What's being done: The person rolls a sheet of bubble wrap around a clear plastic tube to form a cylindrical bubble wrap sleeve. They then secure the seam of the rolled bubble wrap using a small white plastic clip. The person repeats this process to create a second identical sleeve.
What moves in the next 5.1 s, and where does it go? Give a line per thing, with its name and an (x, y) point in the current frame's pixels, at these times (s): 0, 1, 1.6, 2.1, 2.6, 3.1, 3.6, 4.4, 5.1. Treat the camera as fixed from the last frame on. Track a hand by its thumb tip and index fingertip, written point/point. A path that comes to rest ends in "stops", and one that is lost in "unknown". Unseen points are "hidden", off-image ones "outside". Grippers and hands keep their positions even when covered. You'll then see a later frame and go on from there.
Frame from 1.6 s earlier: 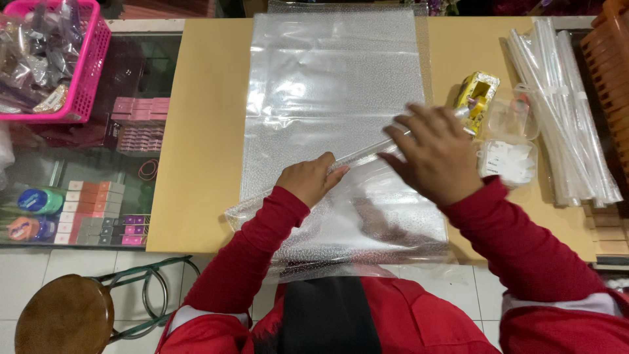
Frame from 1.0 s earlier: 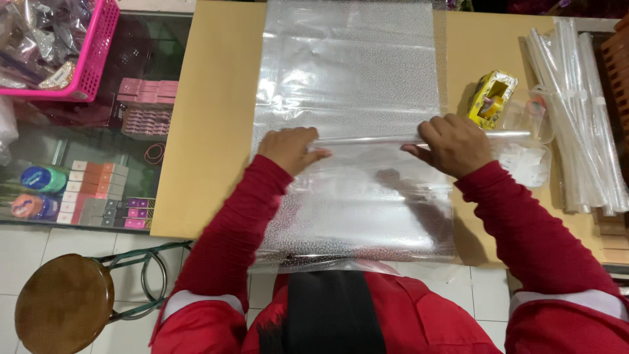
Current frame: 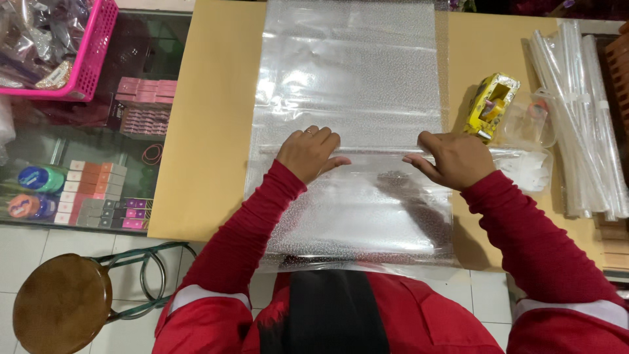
rolled clear plastic tube: (388, 152) (373, 150) (365, 156) (358, 162) (348, 164) (355, 162) (354, 157) (247, 80) (253, 99)
left hand: (349, 161)/(330, 147) (316, 160)/(295, 148) (310, 165)/(287, 155) (333, 170)/(319, 164) (332, 175)/(323, 172) (334, 172)/(327, 179) (330, 166)/(325, 170) (241, 77)/(260, 83) (241, 94)/(256, 95)
right hand: (410, 160)/(431, 152) (422, 158)/(443, 145) (420, 164)/(435, 153) (413, 166)/(436, 156) (431, 158)/(443, 143) (463, 130)/(486, 124) (484, 111)/(473, 118) (479, 126)/(435, 128) (439, 150)/(402, 146)

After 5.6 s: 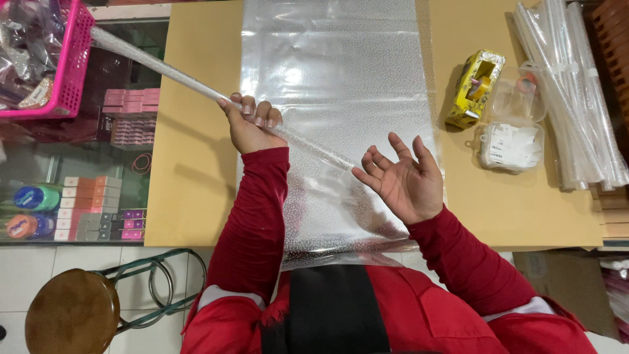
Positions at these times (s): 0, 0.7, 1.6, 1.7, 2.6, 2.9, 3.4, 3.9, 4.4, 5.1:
rolled clear plastic tube: (228, 101) (216, 98) (207, 87) (208, 86) (236, 104) (230, 99) (235, 93) (278, 93) (389, 135) (388, 134)
left hand: (219, 98)/(235, 98) (216, 96)/(233, 96) (224, 95)/(244, 93) (226, 94)/(245, 93) (234, 103)/(251, 102) (232, 99)/(251, 98) (236, 96)/(256, 95) (275, 88)/(293, 97) (347, 169)/(342, 185) (362, 159)/(358, 162)
right hand: (418, 139)/(391, 138) (360, 163)/(357, 161) (359, 164)/(354, 165) (358, 163)/(356, 162) (362, 166)/(363, 161) (363, 166)/(361, 165) (354, 178)/(349, 182) (361, 174)/(349, 158) (505, 76)/(526, 37) (489, 64)/(505, 57)

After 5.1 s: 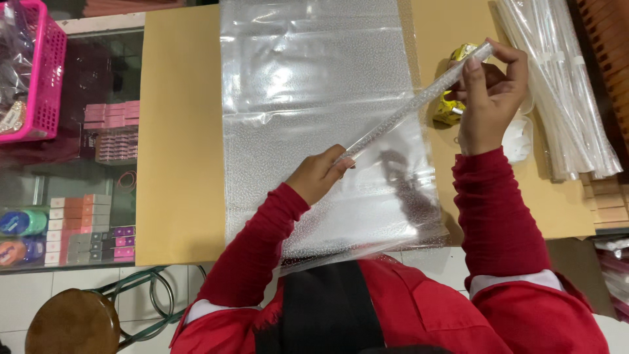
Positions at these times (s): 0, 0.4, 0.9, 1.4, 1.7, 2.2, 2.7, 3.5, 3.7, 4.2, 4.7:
rolled clear plastic tube: (374, 136) (362, 144) (352, 136) (352, 139) (355, 138) (344, 133) (345, 121) (354, 118) (361, 117) (361, 122) (370, 116)
small white paper label: hidden hidden hidden hidden (490, 144) (509, 116) (366, 139) (350, 142) (352, 137) (364, 128) (361, 134)
left hand: (349, 163)/(346, 165) (343, 162)/(340, 167) (333, 162)/(333, 160) (333, 165)/(332, 163) (336, 165)/(334, 161) (327, 158)/(327, 155) (330, 149)/(328, 138) (335, 148)/(332, 135) (337, 143)/(329, 134) (339, 140)/(333, 136) (346, 149)/(336, 139)
right hand: (471, 59)/(488, 52) (469, 72)/(471, 68) (499, 149)/(502, 138) (502, 141)/(500, 133) (489, 145)/(492, 142) (502, 120)/(511, 116) (366, 141)/(369, 134) (349, 141)/(354, 135) (351, 135)/(359, 128) (362, 128)/(375, 122) (362, 137)/(368, 130)

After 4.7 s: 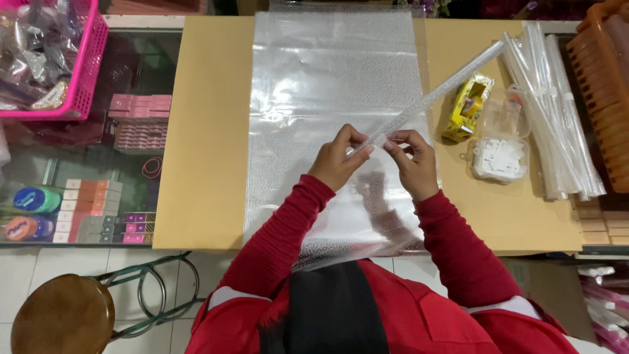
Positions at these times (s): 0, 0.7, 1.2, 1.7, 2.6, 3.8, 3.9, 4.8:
rolled clear plastic tube: (393, 124) (399, 127) (392, 125) (397, 129) (418, 142) (397, 128) stops
small white paper label: (381, 141) (385, 143) (380, 140) (376, 130) (394, 163) (386, 141) (385, 142) (381, 144)
left hand: (371, 151)/(362, 142) (370, 155)/(367, 146) (371, 153)/(363, 147) (375, 155)/(371, 149) (393, 166)/(395, 154) (377, 154)/(381, 137) (376, 154)/(381, 140) (375, 150)/(373, 146)
right hand: (383, 143)/(388, 138) (388, 144)/(392, 142) (380, 138)/(395, 132) (387, 142)/(397, 128) (426, 150)/(406, 118) (392, 139)/(400, 142) (392, 139)/(404, 135) (382, 143)/(393, 126)

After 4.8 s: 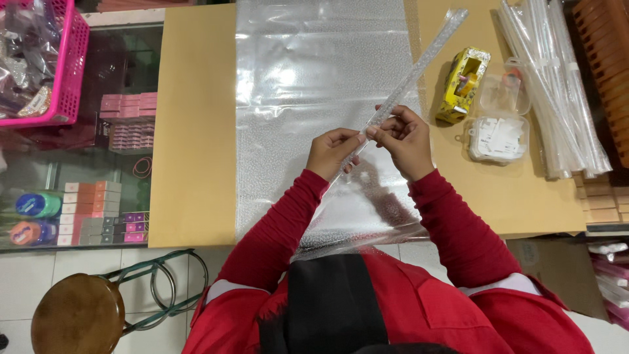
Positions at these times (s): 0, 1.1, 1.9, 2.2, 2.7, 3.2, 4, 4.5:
right hand: (371, 130)/(382, 111) (466, 102)/(462, 106) (462, 116)/(463, 115) (461, 117)/(462, 117) (456, 118)/(458, 121) (455, 111)/(455, 118) (434, 122)/(439, 124) (375, 139)/(388, 113)

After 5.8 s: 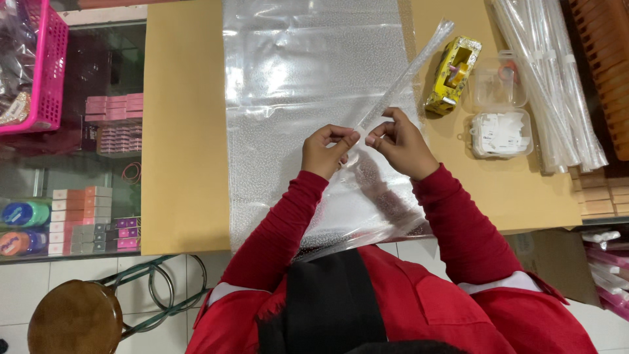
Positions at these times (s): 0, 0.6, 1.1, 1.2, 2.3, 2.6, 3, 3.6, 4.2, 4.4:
rolled clear plastic tube: (371, 120) (367, 126) (375, 127) (376, 127) (553, 67) (555, 81) stops
left hand: (357, 133)/(351, 133) (356, 132)/(358, 146) (354, 164)/(360, 157) (357, 172)/(358, 162) (310, 181)/(295, 141) (311, 181)/(296, 142) (312, 181)/(302, 149) (240, 160)/(244, 155) (304, 174)/(296, 145) (299, 163)/(301, 149)
right hand: (370, 140)/(379, 120) (365, 135)/(368, 126) (382, 115)/(373, 121) (377, 110)/(370, 123) (576, 108)/(590, 100) (472, 158)/(480, 135) (398, 205)/(398, 201) (424, 110)/(425, 103) (363, 166)/(365, 136) (369, 157)/(371, 140)

